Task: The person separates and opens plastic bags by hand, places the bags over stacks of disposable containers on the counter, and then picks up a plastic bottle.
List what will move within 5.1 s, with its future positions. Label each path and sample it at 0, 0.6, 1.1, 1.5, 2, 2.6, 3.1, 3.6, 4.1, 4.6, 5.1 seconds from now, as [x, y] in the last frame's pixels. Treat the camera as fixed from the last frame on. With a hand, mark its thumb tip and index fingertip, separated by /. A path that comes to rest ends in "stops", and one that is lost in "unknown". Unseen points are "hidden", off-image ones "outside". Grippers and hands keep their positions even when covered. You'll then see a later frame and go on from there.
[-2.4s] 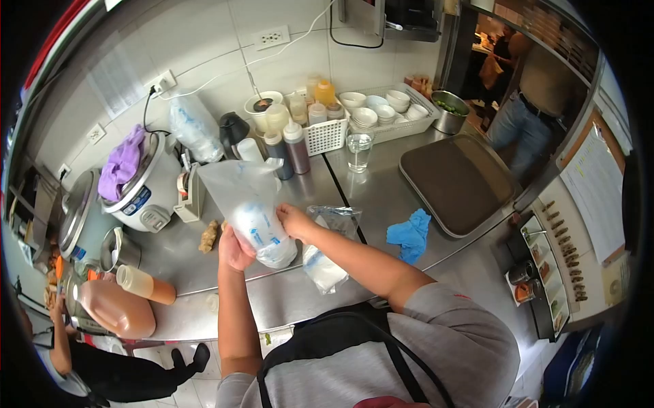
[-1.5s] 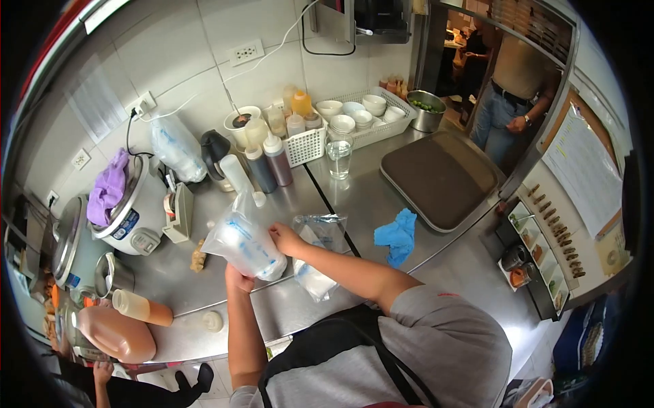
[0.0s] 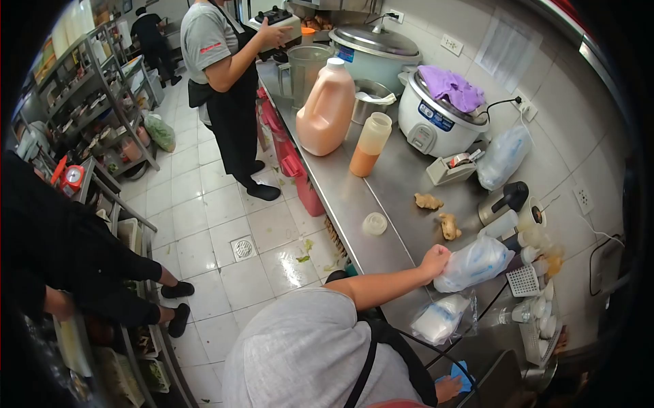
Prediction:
clear plastic bag with blue print: hidden hidden [442, 321] [441, 322] [450, 319] [455, 329] [445, 354] [430, 290] [420, 294] [401, 292] [401, 294]
clear pack of folded plastic bags: [443, 318] [445, 316] [453, 316] [453, 315] [458, 312] [463, 309] [457, 311] stops
left hand: [450, 252]/[448, 254] [447, 259]/[446, 256] [447, 259]/[446, 255] [447, 260]/[445, 255] [440, 328]/[452, 314] [445, 322]/[450, 316] [468, 354]/[495, 331] [460, 255]/[460, 261] [454, 266]/[453, 270] [464, 281]/[469, 300] [465, 286]/[470, 305]
right hand: [452, 379]/[461, 379] [423, 347]/[431, 335] [441, 339]/[447, 333] [443, 339]/[444, 337] [447, 333]/[448, 331] [472, 348]/[470, 345] [490, 339]/[488, 338] [462, 326]/[468, 304] [467, 315]/[461, 315] [463, 316]/[454, 315] [471, 318]/[463, 315]

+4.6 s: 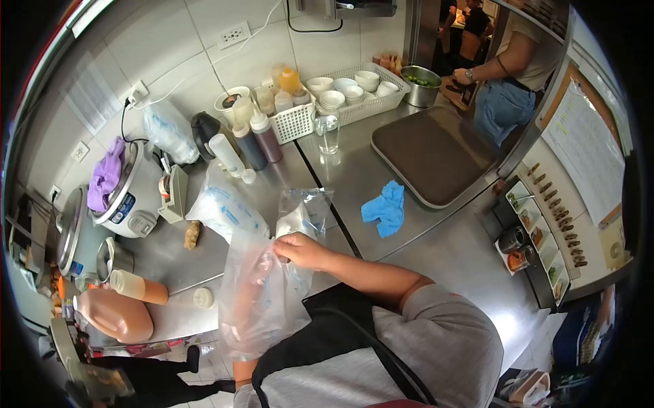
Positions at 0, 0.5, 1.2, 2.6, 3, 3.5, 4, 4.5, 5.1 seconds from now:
clear plastic bag with blue print: [224, 205] [224, 205] [224, 205] [232, 204] [240, 201] [233, 204] [217, 206] [236, 210] [231, 204]
clear plastic bag with blue print: [257, 294] [258, 296] [293, 289] [294, 270] [294, 270] [294, 270] [294, 270] [294, 270] [299, 266]
left hand: [217, 266]/[238, 260] [221, 266]/[242, 261] [227, 252]/[240, 253] [216, 226]/[221, 228] [218, 229]/[227, 230] [214, 227]/[224, 229] [211, 217]/[210, 201] [253, 251]/[233, 242] [294, 273]/[289, 280]
right hand: [273, 248]/[271, 258] [276, 238]/[271, 248] [278, 217]/[280, 233] [242, 197]/[240, 201] [253, 199]/[251, 201] [252, 177]/[248, 179] [226, 228]/[232, 191] [291, 228]/[284, 212] [384, 222]/[385, 211]

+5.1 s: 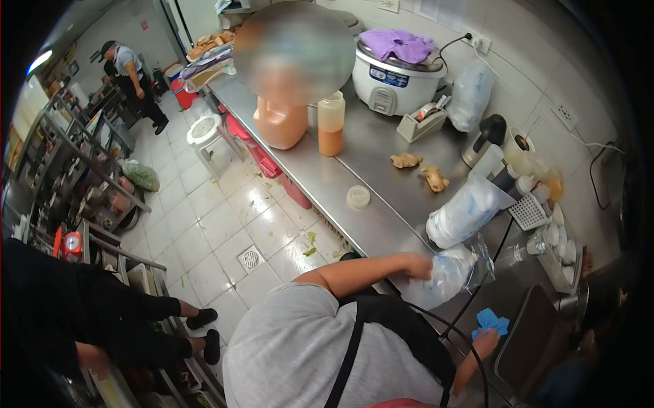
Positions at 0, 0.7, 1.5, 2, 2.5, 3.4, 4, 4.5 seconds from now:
clear plastic bag with blue print: [435, 282] [457, 276] [457, 237] [446, 223] [440, 231] [440, 254] [417, 250] [424, 275]
left hand: [428, 281]/[418, 278] [471, 271]/[476, 250] [453, 216]/[456, 222] [431, 219]/[435, 231] [450, 271]/[447, 263] [448, 257]/[433, 262] [461, 250]/[442, 271] [471, 271]/[462, 265]
right hand: [482, 333]/[491, 329] [481, 273]/[482, 262] [437, 275]/[450, 253] [454, 260]/[451, 265] [438, 264]/[444, 267] [463, 264]/[465, 267] [448, 272]/[457, 264] [445, 280]/[445, 275]

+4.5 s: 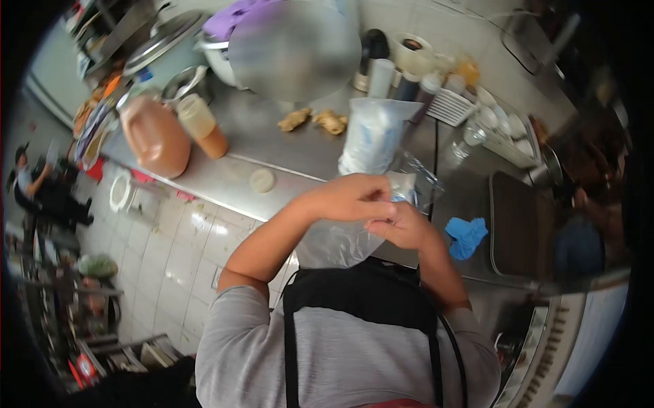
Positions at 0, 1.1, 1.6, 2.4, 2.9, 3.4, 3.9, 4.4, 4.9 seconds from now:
clear plastic bag with blue print: [342, 237] [389, 124] [373, 123] [396, 127] [388, 130] [379, 129] [371, 137] [379, 131] [379, 131]
clear pack of folded plastic bags: [411, 184] [411, 184] [411, 184] [411, 184] [411, 184] [411, 184] [411, 184] [413, 201] [429, 197]
left hand: [392, 210]/[381, 206] [346, 123]/[364, 128] [340, 139]/[350, 140] [358, 136]/[357, 132] [338, 152]/[350, 152] [353, 137]/[355, 134] [336, 150]/[336, 149] [366, 206]/[361, 207] [385, 206]/[381, 210]
right hand: [371, 229]/[369, 224] [382, 125]/[377, 128] [375, 134]/[375, 141] [372, 142]/[394, 116] [369, 143]/[394, 125] [369, 153]/[385, 126] [391, 174]/[399, 152] [460, 241]/[471, 239] [391, 219]/[397, 205]

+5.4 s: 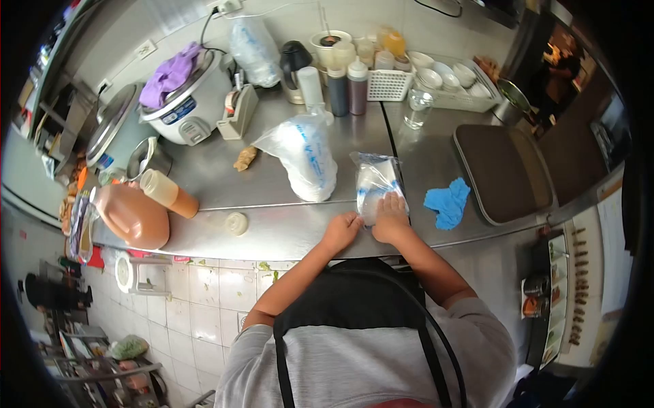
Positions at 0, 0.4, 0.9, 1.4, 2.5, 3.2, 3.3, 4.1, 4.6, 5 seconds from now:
clear plastic bag with blue print: hidden [373, 204] [378, 203] [384, 207] [369, 196] [312, 193] [318, 200] [316, 240] [306, 249] [308, 242]
left hand: [360, 219]/[358, 223] [367, 218]/[364, 219] [377, 224]/[373, 195] [385, 223]/[390, 193] [389, 202]/[399, 202] [321, 192]/[339, 163] [298, 203]/[333, 168] [374, 217]/[378, 212] [365, 210]/[368, 210] [369, 213]/[365, 215]
right hand: [376, 220]/[384, 198] [382, 206]/[383, 202] [386, 212]/[388, 207] [389, 219]/[386, 213] [406, 174]/[406, 148] [375, 203]/[366, 210] [377, 200]/[369, 206] [375, 215]/[371, 209] [369, 220]/[363, 188] [372, 212]/[365, 188]

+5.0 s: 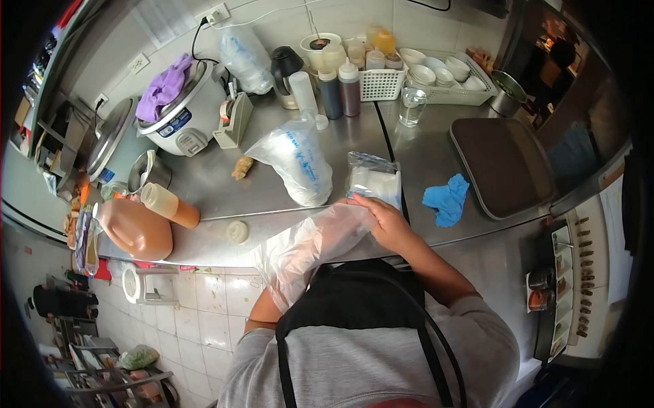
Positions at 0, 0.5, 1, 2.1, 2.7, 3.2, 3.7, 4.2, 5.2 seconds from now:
stack of white containers wrapped in plastic: [301, 166] [301, 166] [301, 166] [301, 166] [301, 166] [301, 166] [301, 166] [292, 176] [294, 184]
clear plastic bag with blue print: [305, 248] [306, 246] [308, 241] [284, 155] [293, 158] [291, 163] [295, 162] [294, 175] [298, 181]
left hand: [363, 217]/[359, 219] [363, 214]/[358, 215] [338, 215]/[336, 222] [270, 154]/[288, 149] [272, 181]/[281, 170] [284, 179]/[281, 172] [281, 173]/[283, 173] [273, 174]/[282, 170] [282, 179]/[295, 177]
right hand: [366, 216]/[358, 192] [370, 207]/[364, 205] [394, 198]/[384, 204] [316, 148]/[313, 156] [324, 162]/[322, 166] [323, 171]/[321, 170] [326, 166]/[326, 163] [272, 153]/[277, 142] [274, 157]/[281, 150]

